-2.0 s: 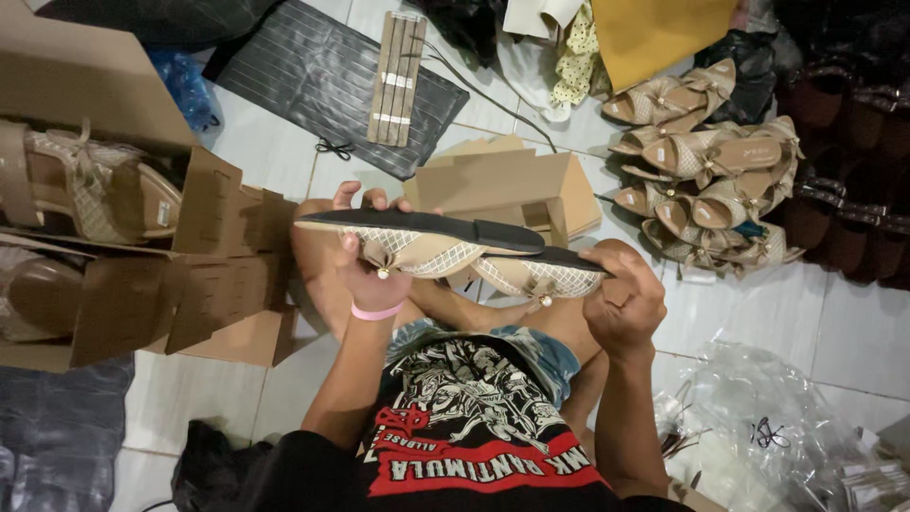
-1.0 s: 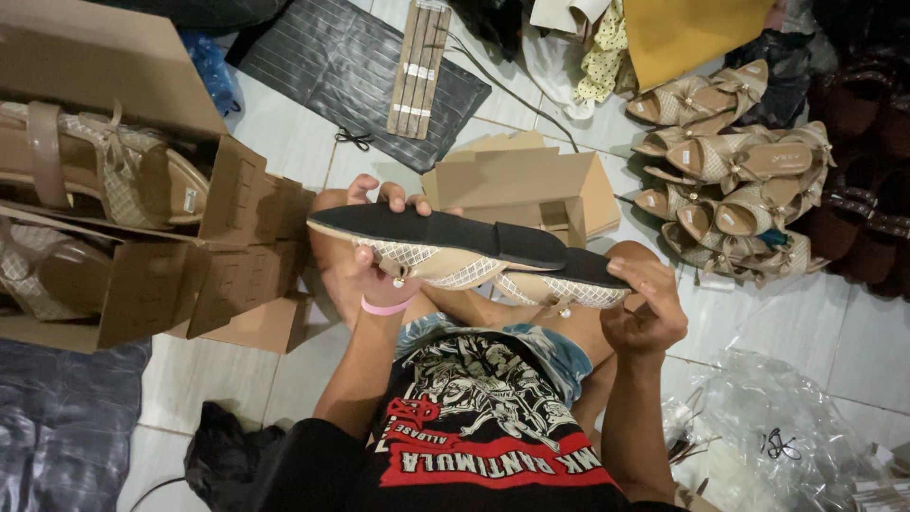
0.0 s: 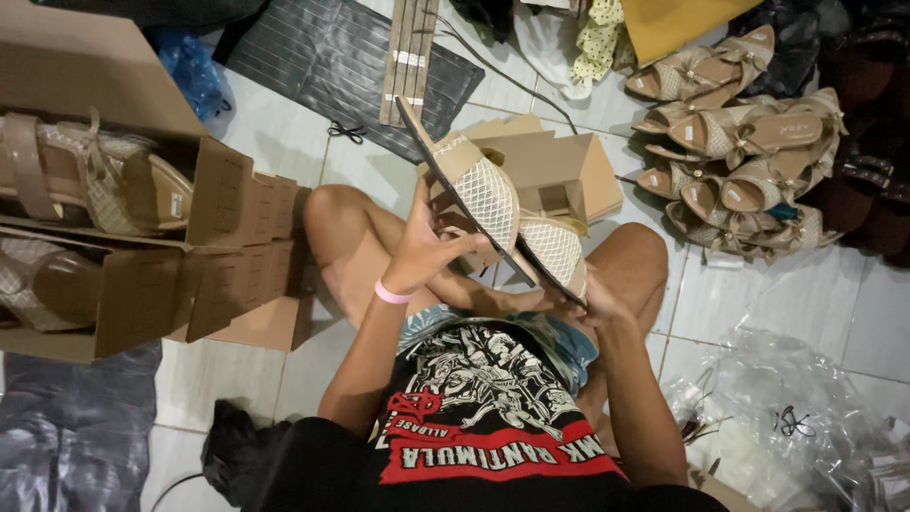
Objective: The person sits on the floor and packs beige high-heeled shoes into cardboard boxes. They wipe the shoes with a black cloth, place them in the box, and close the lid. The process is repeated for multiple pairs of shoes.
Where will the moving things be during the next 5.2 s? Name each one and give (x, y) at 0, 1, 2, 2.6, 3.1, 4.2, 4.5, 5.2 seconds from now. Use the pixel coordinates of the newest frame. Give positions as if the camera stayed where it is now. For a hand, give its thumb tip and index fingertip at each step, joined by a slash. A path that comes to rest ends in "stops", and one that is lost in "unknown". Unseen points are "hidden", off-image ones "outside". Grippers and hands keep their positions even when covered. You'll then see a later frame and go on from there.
beige sandal with bow: (469, 196) (456, 204) (447, 212) (450, 233) (461, 238) (496, 276) (533, 272) (528, 264)
beige sandal with bow: (545, 253) (599, 257) (637, 249) (604, 190) (607, 185) (653, 212) (619, 196) (637, 192)
left hand: (483, 238)/(449, 162) (376, 189)/(399, 172) (362, 180)/(389, 167) (379, 175)/(404, 169) (400, 174)/(423, 172) (465, 182)/(515, 203) (508, 224)/(575, 236) (497, 227)/(564, 238)
right hand: (565, 261)/(551, 273) (645, 263)/(650, 234) (663, 271)/(670, 250) (645, 239)/(649, 210) (636, 242)/(615, 219) (683, 265)/(684, 236) (641, 257)/(641, 227) (657, 258)/(650, 227)

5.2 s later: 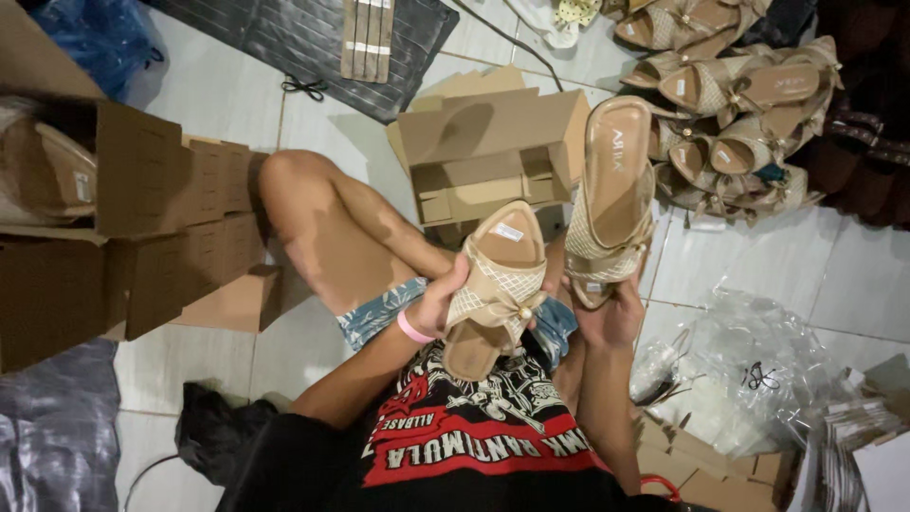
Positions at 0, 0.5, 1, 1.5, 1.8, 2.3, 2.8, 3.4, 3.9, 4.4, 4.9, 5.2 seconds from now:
beige sandal with bow: (493, 292) (481, 281) (468, 270) (462, 252) (450, 229) (418, 202) (355, 231) (300, 212) (303, 223) (347, 190) (477, 215) (480, 222)
beige sandal with bow: (611, 202) (621, 197) (631, 192) (606, 205) (595, 249) (512, 263) (457, 260) (387, 240) (374, 249) (411, 261) (504, 295) (502, 296)
beige sandal with bow: (765, 134) (765, 134) (765, 134) (765, 134) (765, 134) (765, 134) (765, 134) (765, 134) (765, 134) (765, 134) (765, 134) (728, 127)
left hand: (460, 253)/(531, 262) (444, 244)/(518, 252) (429, 238)/(505, 240) (445, 231)/(476, 225) (421, 208)/(465, 202) (397, 201)/(433, 178) (377, 236)/(373, 219) (331, 220)/(296, 176) (334, 231)/(306, 197) (369, 220)/(339, 179) (491, 241)/(476, 204) (493, 252)/(479, 209)
right hand: (628, 272)/(622, 239) (630, 278)/(646, 240) (636, 279)/(626, 242) (627, 271)/(633, 235) (640, 296)/(637, 258) (568, 282)/(546, 252) (495, 252)/(470, 234) (421, 235)/(407, 222) (396, 246)/(383, 222) (497, 238)/(497, 214) (706, 158)/(688, 154) (682, 144)/(674, 143)

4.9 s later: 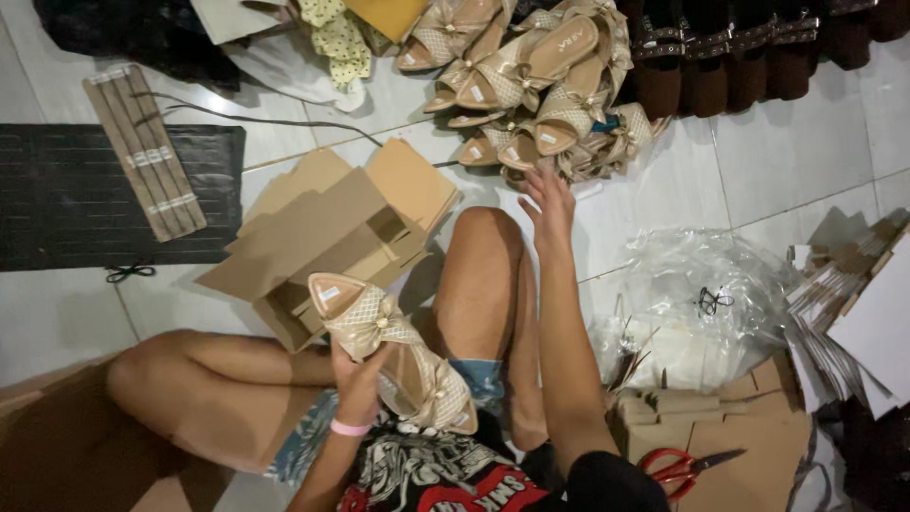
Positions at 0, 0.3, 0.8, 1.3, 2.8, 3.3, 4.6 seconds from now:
beige sandal with bow: (367, 324) (377, 327) (377, 328) (388, 324) (377, 342) (375, 345) (360, 338)
beige sandal with bow: (573, 100) (567, 110) (559, 122) (561, 113) (578, 201) (577, 210) (565, 179)
left hand: (392, 343)/(363, 313) (400, 350)/(369, 315) (399, 353)/(366, 316) (413, 353)/(379, 317) (409, 367)/(375, 331) (406, 368)/(370, 330) (392, 356)/(354, 320)
right hand: (549, 161)/(537, 158) (526, 153)/(521, 153) (521, 164)/(517, 167) (521, 166)/(517, 160) (534, 327)/(527, 315) (531, 348)/(524, 329) (547, 244)/(543, 238)

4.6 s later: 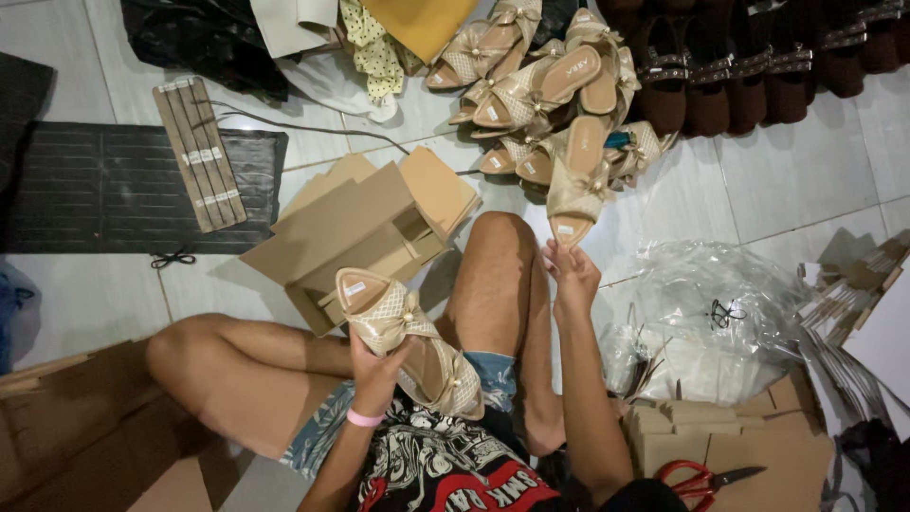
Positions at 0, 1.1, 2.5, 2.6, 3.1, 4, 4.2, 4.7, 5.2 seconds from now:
beige sandal with bow: (384, 319) (396, 315) (478, 342) (474, 344) (506, 354) stops
beige sandal with bow: (441, 377) (445, 378) (473, 425) (469, 427) (496, 432) stops
beige sandal with bow: (579, 179) (599, 139) hidden hidden hidden hidden hidden hidden hidden
clear bottle with green cap: hidden hidden outside outside (607, 497) (558, 411) (586, 449) (563, 411) (559, 428)
black cloth: hidden hidden (531, 507) (531, 507) (531, 507) outside (583, 502) (595, 490) (560, 477)
left hand: (412, 339)/(378, 304) (418, 338)/(389, 302) (457, 394)/(453, 352) (453, 397)/(452, 358) (514, 481)/(537, 443) (577, 453)/(587, 422) (582, 501)/(586, 464) (582, 465)/(578, 433) (560, 477)/(591, 428)
right hand: (561, 241)/(557, 237) (586, 170)/(575, 166) outside outside (603, 495)/(627, 494) outside/(631, 511) outside outside (599, 447)/(612, 441)

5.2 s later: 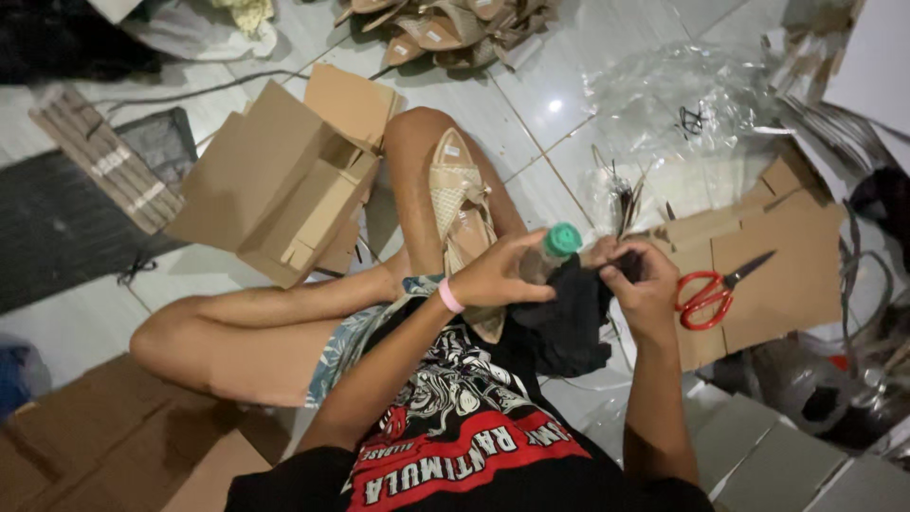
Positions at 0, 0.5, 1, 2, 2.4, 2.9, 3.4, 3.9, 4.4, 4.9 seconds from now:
beige sandal with bow: (459, 196) (459, 196) (459, 196) (459, 196) (466, 176) (467, 177) (459, 187) (439, 206) (454, 213) (449, 211)
beige sandal with bow: (476, 270) (476, 270) (476, 270) (476, 270) (487, 265) (483, 270) (425, 282) (398, 288) (385, 293) (393, 304)
clear bottle with green cap: (545, 257) (583, 239) (589, 206) (571, 214) (622, 198) (678, 172) (628, 143) (576, 140) (568, 142) (568, 142)
black cloth: (572, 313) (591, 310) (583, 295) (581, 283) (609, 259) (591, 258) (601, 234) (579, 242) (571, 257) (543, 284)
left hand: (555, 296)/(571, 239) (577, 261)/(597, 220) (567, 227)/(575, 200) (574, 249)/(582, 192) (500, 225)/(434, 174) (467, 219)/(446, 186) (423, 225)/(430, 181) (429, 237)/(451, 182) (474, 252)/(467, 203) (466, 237)/(470, 207)
right hand: (596, 266)/(606, 256) (636, 305)/(648, 288) (628, 290)/(614, 274) (568, 228)/(586, 208) (681, 183)/(706, 179) (697, 174)/(675, 151) (693, 134)/(701, 146) (601, 139)/(620, 132) (610, 176)/(624, 161) (512, 241)/(528, 232)

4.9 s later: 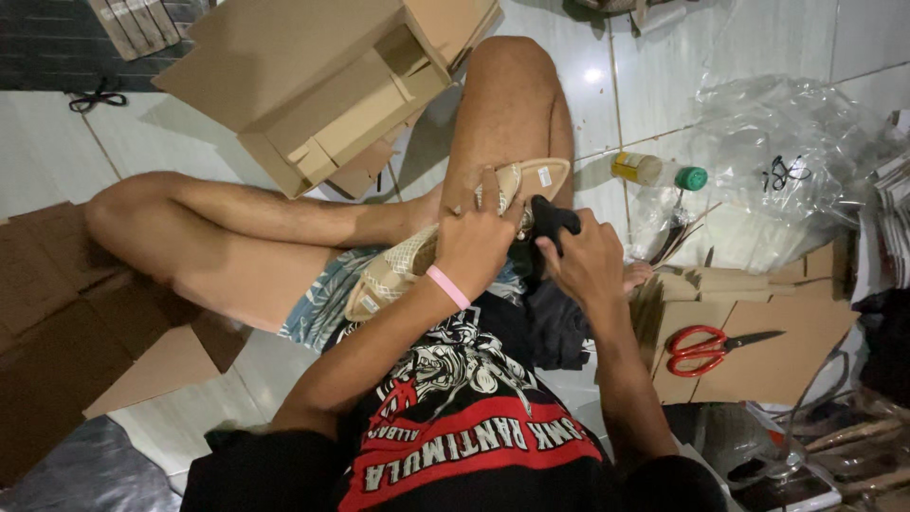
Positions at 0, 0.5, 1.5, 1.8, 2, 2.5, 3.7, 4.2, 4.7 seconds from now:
black cloth: (552, 292) (555, 290) (554, 288) (567, 284) (567, 282) (568, 282) (561, 292) (572, 279) (568, 280)
left hand: (502, 224)/(519, 193) (499, 225)/(520, 191) (502, 232)/(513, 200) (508, 233)/(518, 191) (503, 228)/(516, 193) (504, 228)/(518, 196) (498, 222)/(516, 189) (499, 224)/(516, 195) (507, 254)/(496, 176)
right hand: (542, 240)/(561, 236) (534, 230)/(554, 222) (531, 223)/(555, 221) (560, 209)/(581, 205) (555, 211)/(579, 210) (558, 221)/(583, 217) (533, 227)/(556, 221) (560, 200)/(584, 197) (557, 201)/(580, 193)

